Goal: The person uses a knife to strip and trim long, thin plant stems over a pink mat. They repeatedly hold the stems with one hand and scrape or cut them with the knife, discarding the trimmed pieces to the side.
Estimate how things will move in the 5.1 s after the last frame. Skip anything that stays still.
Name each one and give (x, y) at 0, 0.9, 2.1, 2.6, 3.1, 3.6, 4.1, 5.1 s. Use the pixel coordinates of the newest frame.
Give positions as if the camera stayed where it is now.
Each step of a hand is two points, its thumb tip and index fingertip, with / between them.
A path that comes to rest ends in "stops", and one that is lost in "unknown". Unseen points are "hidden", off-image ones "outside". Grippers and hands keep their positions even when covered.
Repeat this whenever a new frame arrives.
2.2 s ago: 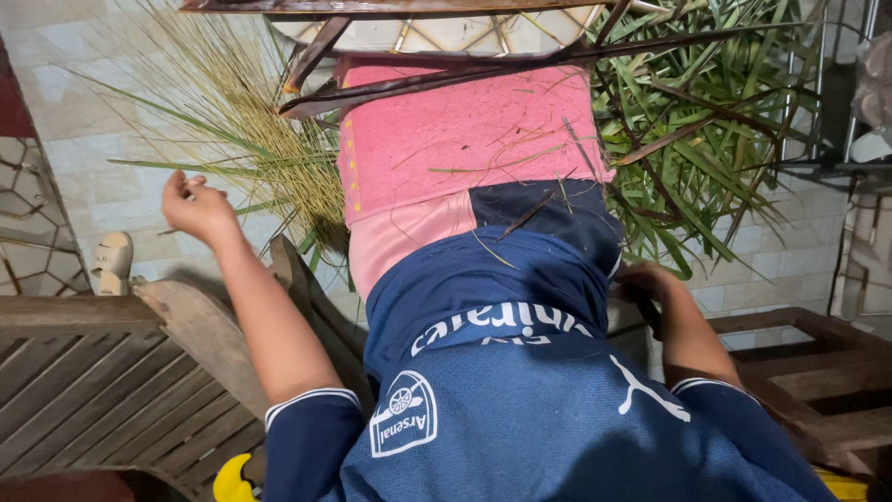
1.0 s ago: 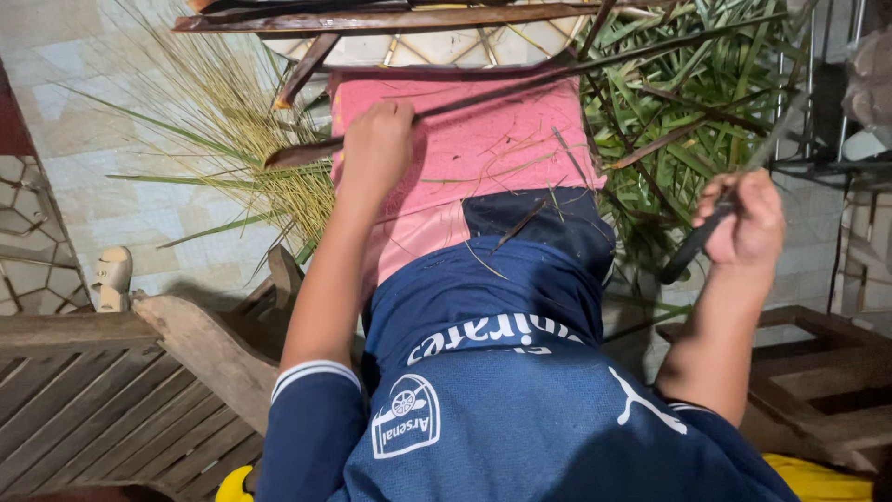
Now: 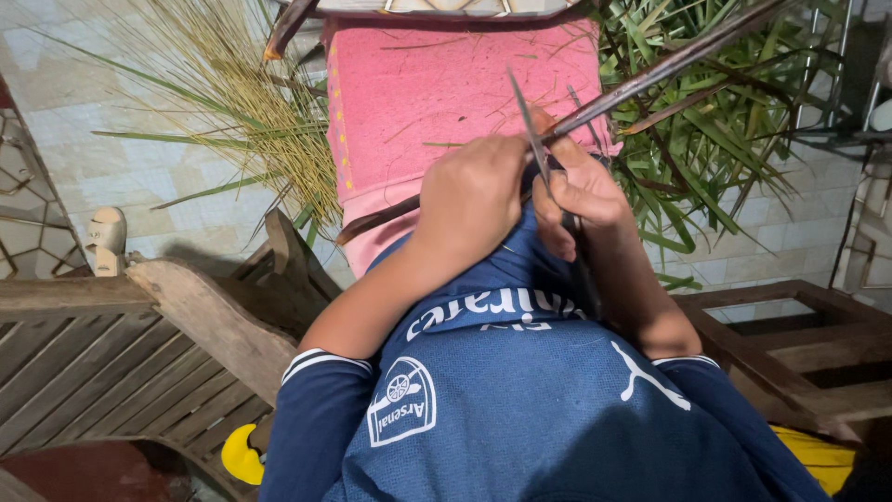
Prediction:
black-handled knife: (552, 188) (587, 209) (551, 190) (563, 162) (570, 156) (548, 165) (540, 159) (606, 134)
long thin palm stem: (571, 123) (524, 86) (551, 104) (556, 124) (541, 135) (545, 130) (529, 128) (478, 153)
left hand: (520, 159)/(523, 148) (495, 137)/(511, 74) (500, 179)/(521, 171) (497, 175)/(504, 140) (482, 187)/(490, 176) (490, 167)/(500, 152) (476, 159)/(469, 131) (444, 182)/(445, 180)
right hand: (550, 190)/(531, 117) (573, 198)/(570, 158) (544, 192)/(551, 132) (557, 149)/(555, 134) (565, 146)/(565, 145) (540, 156)/(538, 162) (535, 143)/(533, 161) (597, 107)/(594, 104)

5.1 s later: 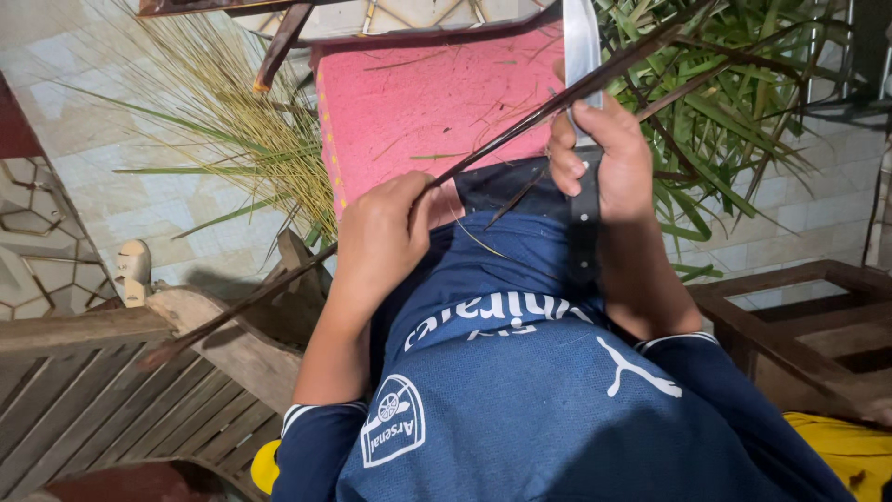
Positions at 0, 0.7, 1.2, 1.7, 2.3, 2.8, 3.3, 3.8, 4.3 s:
black-handled knife: (585, 132) (571, 141) (549, 156) (636, 125) (719, 110) (765, 118) (559, 121) (687, 98) (806, 60)
long thin palm stem: (467, 160) (470, 163) (478, 160) (462, 154) (460, 148) (411, 140) (442, 146) (465, 149) (504, 115)
left hand: (429, 194)/(431, 191) (453, 187)/(458, 177) (484, 171)/(486, 162) (431, 175)/(440, 176) (418, 167)/(424, 180) (399, 148)/(413, 159) (462, 134)/(447, 116) (358, 254)/(350, 238) (350, 223)/(350, 208)
right hand: (573, 107)/(570, 103) (556, 122)/(555, 138) (537, 139)/(536, 153) (637, 95)/(621, 45) (737, 67)/(722, 19) (807, 60)/(784, 16) (525, 104)/(524, 108) outside/(737, 13) outside

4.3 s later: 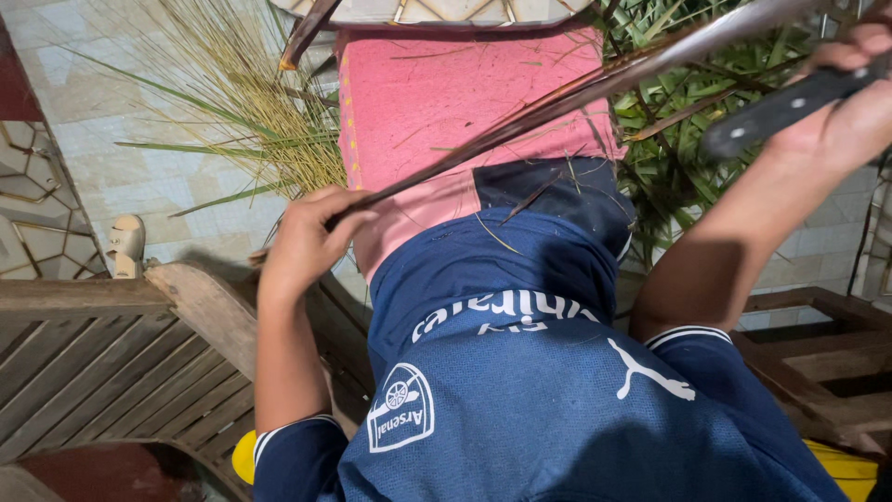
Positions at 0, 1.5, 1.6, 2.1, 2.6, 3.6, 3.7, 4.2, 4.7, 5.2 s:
black-handled knife: (822, 91) (677, 140) (698, 148) (556, 202) (588, 198) (792, 163) (815, 158) (665, 119) (655, 109) (661, 118)
long thin palm stem: (530, 119) (602, 95) (569, 58) (476, 62) (449, 104) (478, 111) (489, 108) (494, 175) (507, 174) (544, 139)
narrow dark brown leaf strip: hidden hidden hidden hidden hidden (323, 120) (355, 90) (365, 67) stops
left hand: (370, 211)/(370, 197) (556, 135)/(559, 120) (536, 96)/(538, 91) (473, 88)/(455, 84) (517, 107)/(511, 105) (454, 130)/(450, 133) (470, 120)/(469, 119) (534, 164)/(532, 157) (545, 193)/(581, 215) (549, 155)/(552, 149)
right hand: outside (594, 136)/(596, 122) (648, 160)/(609, 126) (550, 200)/(522, 184) (577, 175)/(561, 93) (811, 117)/(816, 108) (846, 129)/(847, 110) (679, 78)/(666, 71) (667, 60)/(675, 68) (675, 93)/(649, 56)

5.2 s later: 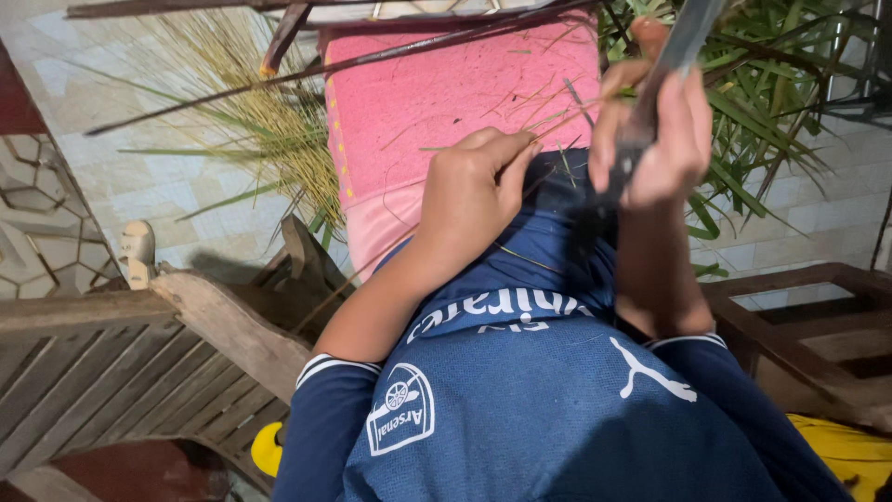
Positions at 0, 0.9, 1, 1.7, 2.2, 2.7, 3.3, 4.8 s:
black-handled knife: (652, 105) (569, 182) (576, 175) (629, 149) (784, 87) (551, 197) (572, 175) (549, 114)
long thin palm stem: (530, 132) (535, 150) (535, 150) (513, 181) (471, 168) (496, 147) (507, 169) (466, 62)
left hand: (536, 150)/(539, 142) (518, 172)/(532, 149) (516, 180)/(530, 146) (501, 198)/(507, 191) (446, 193)/(451, 191) (488, 158)/(495, 157) (496, 185)/(499, 189) (492, 70)/(496, 46)
right hand: (665, 78)/(637, 38) (564, 173)/(553, 114) (569, 166)/(552, 114) (623, 128)/(624, 72) (863, 10)/(820, 18) (555, 193)/(528, 116) (574, 160)/(569, 109) (526, 102)/(552, 42)

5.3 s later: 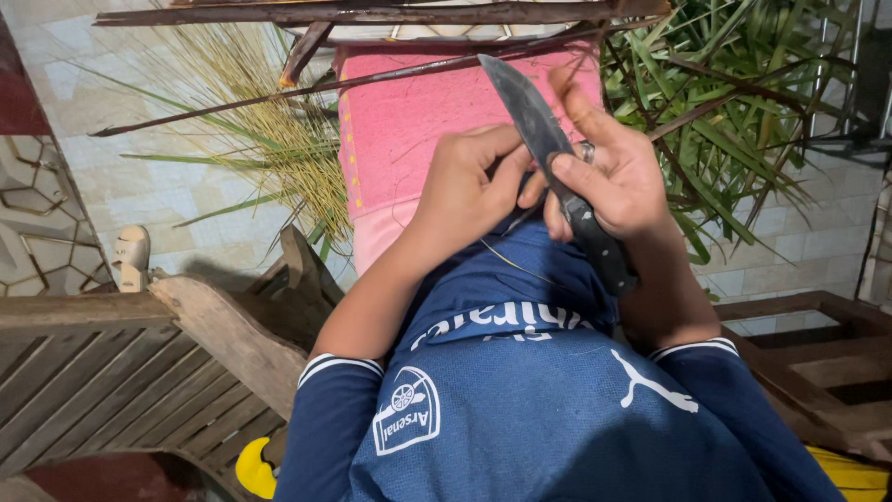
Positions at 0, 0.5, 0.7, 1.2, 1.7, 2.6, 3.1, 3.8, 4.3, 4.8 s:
black-handled knife: (557, 170) (593, 158) (560, 194) (616, 154) (585, 169) (594, 164) (570, 183) (579, 185) (613, 156) (571, 184)
long thin palm stem: (578, 70) (588, 120) (579, 104) (564, 137) (553, 138) (529, 161) (532, 158) (543, 168) (505, 185) (520, 166)
left hand: (530, 145)/(533, 175) (534, 175)/(529, 194) (523, 179)/(537, 188) (472, 220)/(488, 213) (511, 180)/(520, 171) (472, 210)/(488, 202) (515, 185)/(523, 176) (509, 199)/(530, 190) (451, 223)/(467, 213) (506, 185)/(518, 179)
right hand: (553, 159)/(556, 73) (579, 152)/(565, 98) (560, 178)/(548, 132) (601, 144)/(608, 92) (581, 158)/(587, 107) (590, 159)/(598, 113) (570, 173)/(573, 126) (581, 178)/(585, 132) (614, 152)/(617, 109) (572, 178)/(577, 129)

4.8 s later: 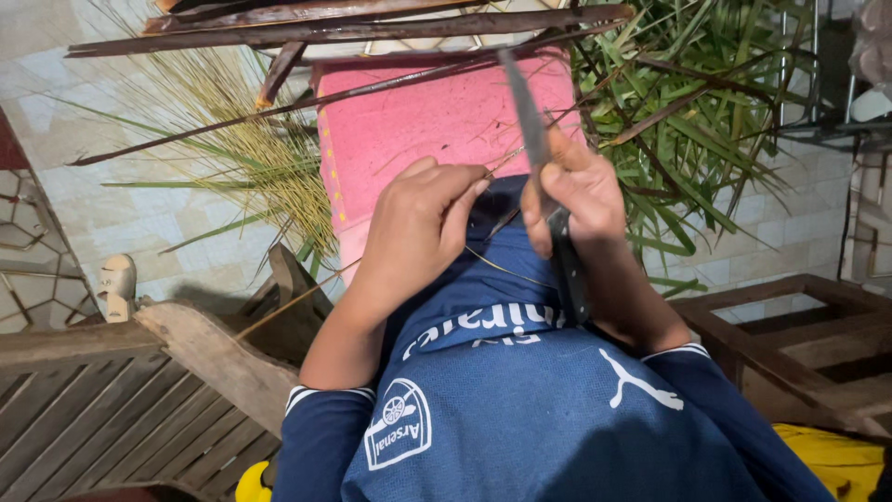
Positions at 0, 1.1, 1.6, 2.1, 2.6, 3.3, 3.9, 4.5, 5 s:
black-handled knife: (546, 181) (733, 116) (676, 113) (529, 222) (516, 209) (556, 172) (540, 177) (538, 177) (523, 190)
long thin palm stem: (495, 167) (508, 171) (494, 174) (550, 130) (546, 134) (514, 158) (508, 163) (491, 165) (488, 166)
left hand: (483, 187)/(493, 180) (407, 237)/(416, 229) (430, 235)/(436, 223) (476, 203)/(477, 195) (479, 208)/(482, 202) (457, 222)/(459, 218) (475, 195)/(485, 184) (472, 191)/(482, 179) (480, 187)/(490, 169)
right hand: (547, 176)/(548, 128) (793, 36)/(770, 25) (703, 35)/(673, 46) (523, 194)/(487, 146) (514, 194)/(488, 151) (553, 167)/(537, 136) (540, 171)/(520, 166) (543, 170)/(534, 136) (524, 185)/(512, 148)

